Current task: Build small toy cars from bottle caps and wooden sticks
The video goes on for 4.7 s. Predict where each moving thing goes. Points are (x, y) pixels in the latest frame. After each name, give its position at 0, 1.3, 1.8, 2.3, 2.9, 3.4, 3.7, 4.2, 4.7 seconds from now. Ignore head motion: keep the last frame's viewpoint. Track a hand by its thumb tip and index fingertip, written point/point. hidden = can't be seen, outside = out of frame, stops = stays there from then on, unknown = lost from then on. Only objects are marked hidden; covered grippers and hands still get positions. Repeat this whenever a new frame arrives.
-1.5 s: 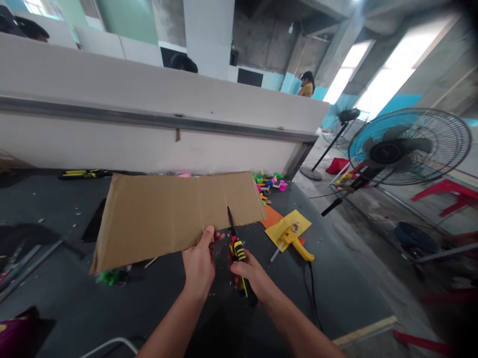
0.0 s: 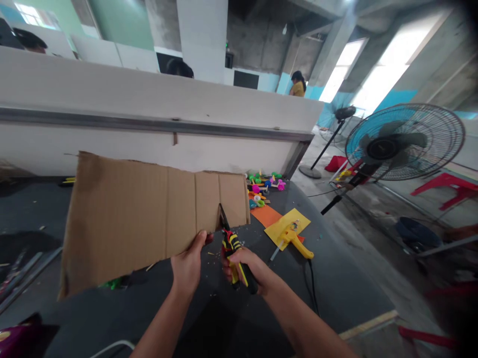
large cardboard sheet: (149, 217) (217, 246) (241, 194) (208, 183) (220, 197) (223, 203) stops
yellow and black snips: (232, 246) (261, 230) (266, 214) (233, 266) (230, 259) (232, 256) stops
left hand: (205, 231)/(204, 232) (198, 217)/(193, 204) (208, 219)/(208, 214) (184, 208)/(177, 198) (192, 217)/(190, 209) (200, 221)/(199, 217) stops
right hand: (230, 260)/(226, 254) (269, 244)/(251, 230) (262, 227)/(257, 215) (232, 289)/(227, 269) (227, 276)/(224, 265) (228, 269)/(226, 261) (229, 270)/(227, 260) (230, 270)/(226, 262) (234, 268)/(224, 263)

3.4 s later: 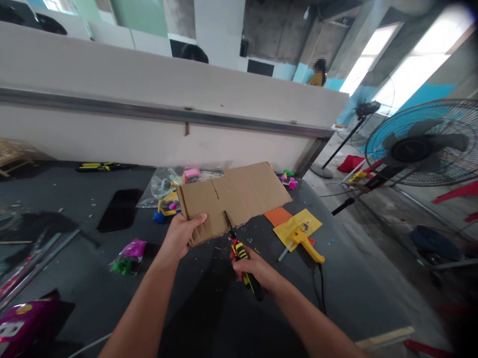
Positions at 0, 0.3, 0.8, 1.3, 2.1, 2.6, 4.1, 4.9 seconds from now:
large cardboard sheet: (233, 199) (232, 197) (231, 201) (232, 201) (222, 199) (216, 183) (237, 203) (227, 204)
yellow and black snips: (240, 254) (239, 253) (240, 254) (241, 252) (241, 254) (243, 260) (243, 263) (246, 264)
left hand: (210, 216)/(208, 211) (209, 217)/(207, 211) (208, 215)/(207, 209) (209, 215)/(207, 209) (201, 218)/(197, 208) (194, 208)/(189, 198) (209, 221)/(207, 213) (200, 220)/(196, 209)
right hand: (236, 267)/(234, 258) (237, 268)/(234, 258) (238, 268)/(233, 259) (242, 267)/(232, 260) (242, 270)/(234, 262) (245, 277)/(236, 266) (245, 281)/(235, 270) (251, 283)/(239, 272)

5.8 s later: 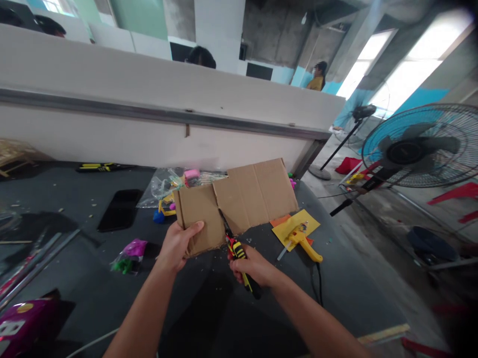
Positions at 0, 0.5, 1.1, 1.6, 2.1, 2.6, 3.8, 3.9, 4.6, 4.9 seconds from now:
large cardboard sheet: (238, 203) (231, 202) (230, 202) (226, 201) (225, 200) (229, 199) (236, 207) stops
small cardboard piece: hidden hidden hidden hidden hidden hidden (187, 227) (187, 228) (181, 219) (203, 224)
yellow and black snips: (238, 253) (237, 243) (228, 243) (221, 243) (223, 246) (219, 244) (222, 241) (221, 241) (247, 246) (242, 229)
left hand: (207, 223)/(204, 217) (209, 226)/(207, 221) (200, 223)/(200, 217) (194, 226)/(195, 222) (195, 229)/(195, 223) (190, 228)/(190, 224) (193, 235)/(191, 229) (192, 235)/(190, 229) (181, 221)/(177, 214) (203, 222)/(199, 213)
right hand: (234, 268)/(230, 259) (232, 254)/(232, 252) (225, 258)/(224, 251) (216, 253)/(217, 252) (219, 255)/(222, 252) (216, 256)/(215, 251) (215, 252)/(219, 249) (213, 252)/(219, 249) (241, 258)/(245, 249) (236, 239)/(250, 227)

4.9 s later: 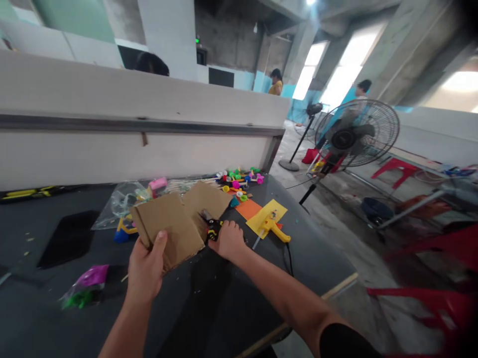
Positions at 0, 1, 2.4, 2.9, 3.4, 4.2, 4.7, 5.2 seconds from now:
small cardboard piece: (169, 232) (252, 222) hidden (288, 220) (280, 213) stops
yellow and black snips: (213, 229) (226, 228) stops
yellow hot glue gun: (273, 226) (303, 217) hidden (310, 220) (295, 220) (279, 218) (278, 216) (276, 214)
yellow paper sheet: (266, 216) (266, 216) (261, 211) (246, 190) (245, 200) (227, 208) (225, 216) (220, 222)
left hand: (167, 230)/(163, 222) (250, 214)/(248, 220) (274, 227)/(267, 214) (248, 198)/(246, 197) (243, 206)/(241, 208) (223, 217)/(221, 220) (219, 227)/(216, 230) (212, 235)/(210, 236)
right hand: (210, 240)/(224, 226) (298, 229)/(300, 218) unknown

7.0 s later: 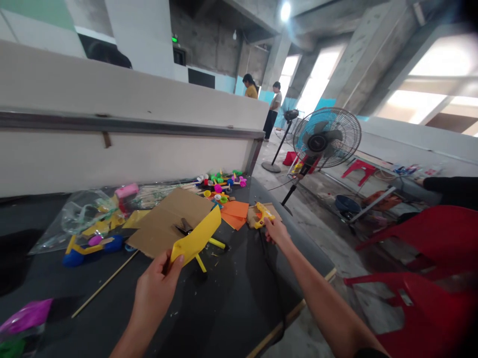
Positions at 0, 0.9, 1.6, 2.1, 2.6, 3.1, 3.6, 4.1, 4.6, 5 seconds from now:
yellow paper sheet: (197, 238) (191, 242) (177, 257) (183, 251) (175, 290) (171, 255) (174, 248) (176, 247) (158, 247) (169, 260)
left hand: (180, 257)/(179, 256) (162, 252)/(161, 257) (177, 258)/(176, 243) (185, 269)/(187, 260) (174, 264)/(178, 252) (176, 263)/(179, 250) (178, 261)/(183, 248) (189, 264)/(186, 267) (171, 267)/(168, 269) (160, 260)/(166, 260)
right hand: (264, 219)/(264, 226) (218, 231)/(218, 229) (198, 276)/(189, 281) (194, 244)/(197, 243) (184, 292)/(173, 294) (184, 251)/(194, 255) (185, 243)/(197, 229) (184, 243)/(196, 252) (177, 245)/(184, 246) (179, 251)/(171, 250)

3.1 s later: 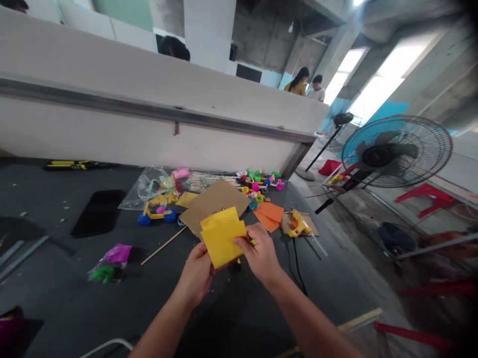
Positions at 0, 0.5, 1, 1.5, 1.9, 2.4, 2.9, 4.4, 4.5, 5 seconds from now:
yellow paper sheet: (223, 238) (224, 232) (225, 231) (212, 227) (218, 241) (213, 246) (200, 238) (188, 236) (210, 247) (261, 219)
left hand: (227, 246)/(227, 235) (230, 245)/(231, 234) (235, 250)/(231, 251) (221, 248)/(217, 249) (213, 239)/(215, 240) (206, 235)/(208, 241) (192, 231)/(196, 238) (176, 236)/(174, 236) (194, 240)/(193, 242) (200, 244)/(201, 250)
right hand: (235, 237)/(241, 243) (233, 231)/(243, 221) (231, 230)/(240, 240) (227, 230)/(231, 232) (228, 236)/(220, 232) (234, 240)/(220, 241) (235, 227)/(232, 235) (240, 239)/(235, 242) (233, 243)/(229, 234) (270, 223)/(265, 221)

